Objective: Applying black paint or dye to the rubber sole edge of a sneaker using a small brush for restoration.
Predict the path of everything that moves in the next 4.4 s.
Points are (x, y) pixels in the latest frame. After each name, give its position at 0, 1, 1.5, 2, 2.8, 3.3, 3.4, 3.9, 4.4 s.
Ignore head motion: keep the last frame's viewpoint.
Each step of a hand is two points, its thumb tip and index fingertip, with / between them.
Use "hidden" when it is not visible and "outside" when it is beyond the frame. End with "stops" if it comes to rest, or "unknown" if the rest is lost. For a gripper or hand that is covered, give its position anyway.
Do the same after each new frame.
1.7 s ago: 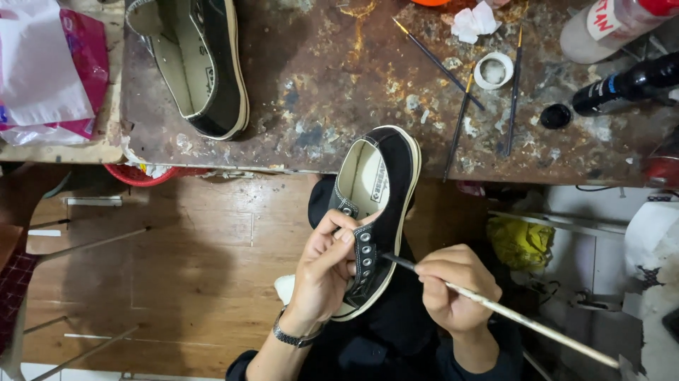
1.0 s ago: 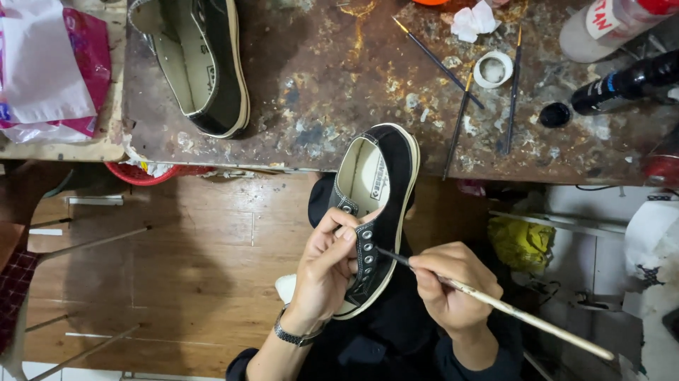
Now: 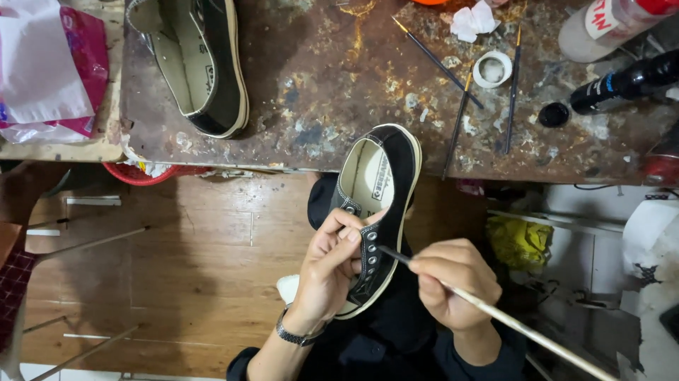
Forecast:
black canvas sneaker with cream sole: (381, 218) (381, 219) (384, 218) (385, 220) (385, 220) (382, 220) (381, 221) (369, 228) (368, 229)
long paintbrush with pale wooden handle: (499, 315) (514, 289) (510, 285) (510, 262) (510, 254) (497, 303) (501, 302) (498, 301) (473, 322)
left hand: (358, 233)/(358, 238) (359, 233)/(360, 240) (362, 233)/(363, 238) (365, 235)/(364, 242) (362, 235)/(361, 243) (359, 234)/(359, 239) (357, 234)/(355, 240) (336, 231)/(337, 232) (337, 232)/(337, 234)
right hand: (428, 273)/(422, 260) (436, 259)/(430, 249) (440, 259)/(431, 243) (454, 241)/(441, 238) (465, 232)/(450, 232) (436, 272)/(428, 257) (436, 271)/(427, 258) (432, 271)/(421, 256) (409, 284)/(402, 267)

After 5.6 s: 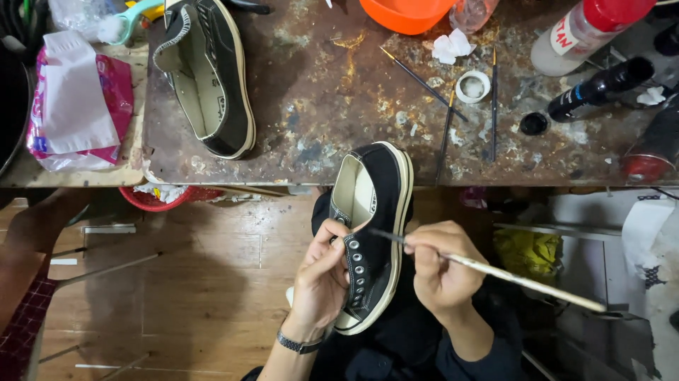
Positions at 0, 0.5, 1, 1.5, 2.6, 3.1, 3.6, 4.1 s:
black canvas sneaker with cream sole: (373, 236) (374, 236) (371, 235) (371, 237) (283, 305) (273, 287) (312, 249) (333, 238)
long paintbrush with pale wooden handle: (487, 270) (497, 233) (501, 307) (478, 303) (636, 293) (604, 291) (569, 289) (531, 287)
left hand: (343, 242)/(343, 243) (344, 241)/(344, 243) (339, 238)/(340, 239) (340, 237)/(341, 239) (250, 275)/(255, 276) (236, 238)/(230, 252) (269, 217)/(272, 226) (300, 220)/(305, 221)
right hand: (427, 244)/(417, 236) (439, 219)/(425, 219) (436, 285)/(424, 271) (422, 274)/(413, 264) (610, 276)/(579, 266) unknown

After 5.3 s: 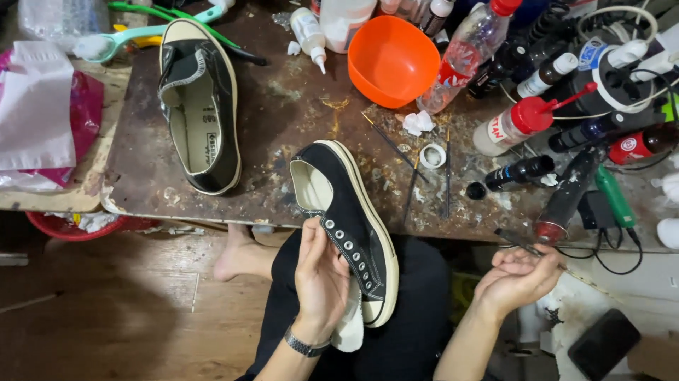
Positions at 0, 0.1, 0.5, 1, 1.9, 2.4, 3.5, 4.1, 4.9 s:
long paintbrush with pale wooden handle: (557, 265) (565, 277) (552, 301) (543, 287) (551, 198) (545, 193) (453, 229) (451, 267) (447, 269)
left hand: (319, 227)/(322, 231) (318, 229)/(324, 229) (338, 253)/(356, 241) (333, 261)/(348, 250) (288, 266)/(335, 247) (284, 262)/(338, 243) (267, 243)/(328, 227) stops
right hand: (554, 257)/(538, 251) (557, 267)/(539, 259) (547, 293)/(524, 282) (536, 281)/(518, 271) (521, 191)/(515, 190) (516, 186)/(509, 187) (401, 233)/(393, 239) (391, 250)/(386, 245) (386, 253)/(382, 250)

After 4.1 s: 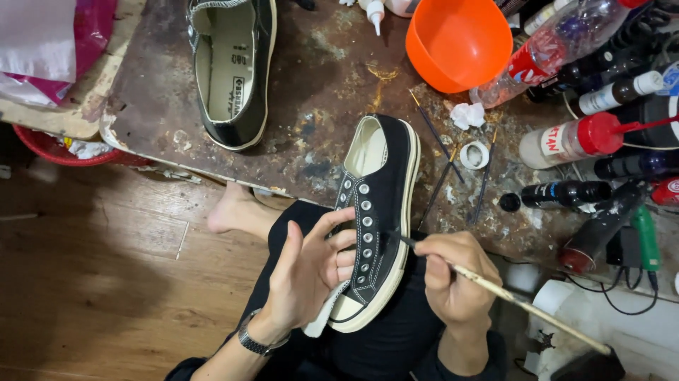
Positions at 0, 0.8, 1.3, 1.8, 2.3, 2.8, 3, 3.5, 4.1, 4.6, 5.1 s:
long paintbrush with pale wooden handle: (499, 292) (495, 294) (496, 273) (506, 284) (503, 287) (507, 273) (498, 239) (510, 268) (506, 253) (502, 232) (483, 328)
left hand: (293, 222)/(361, 215) (297, 224)/(363, 218) (299, 226)/(365, 219) (298, 225)/(364, 218) (299, 225)/(364, 219) (299, 226)/(363, 220) (303, 226)/(366, 220) (299, 225)/(363, 221) (301, 223)/(375, 221) stops
right hand: (431, 258)/(423, 250) (426, 261)/(419, 255) (431, 244)/(421, 240) (450, 251)/(435, 245) (445, 253)/(431, 248) (441, 254)/(431, 245) (438, 231)/(430, 223) (449, 243)/(430, 236) (437, 233)/(421, 237) (438, 219)/(420, 223) (431, 292)/(425, 274)

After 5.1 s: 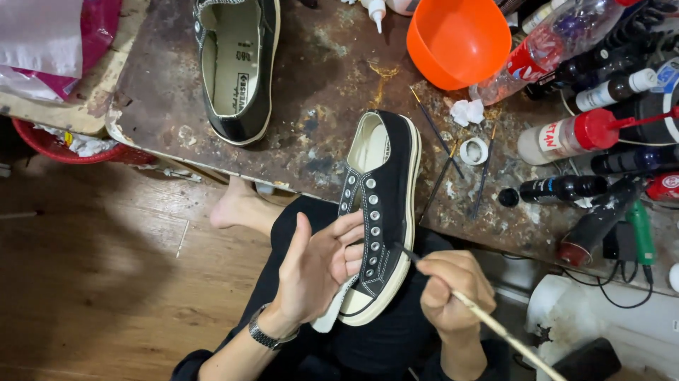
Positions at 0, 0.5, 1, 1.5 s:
long paintbrush with pale wooden handle: (483, 316) (488, 316) (516, 257) (615, 279)
right hand: (432, 282)/(426, 266) (428, 285)/(418, 272) (455, 231)/(433, 235) (585, 255)/(557, 244)

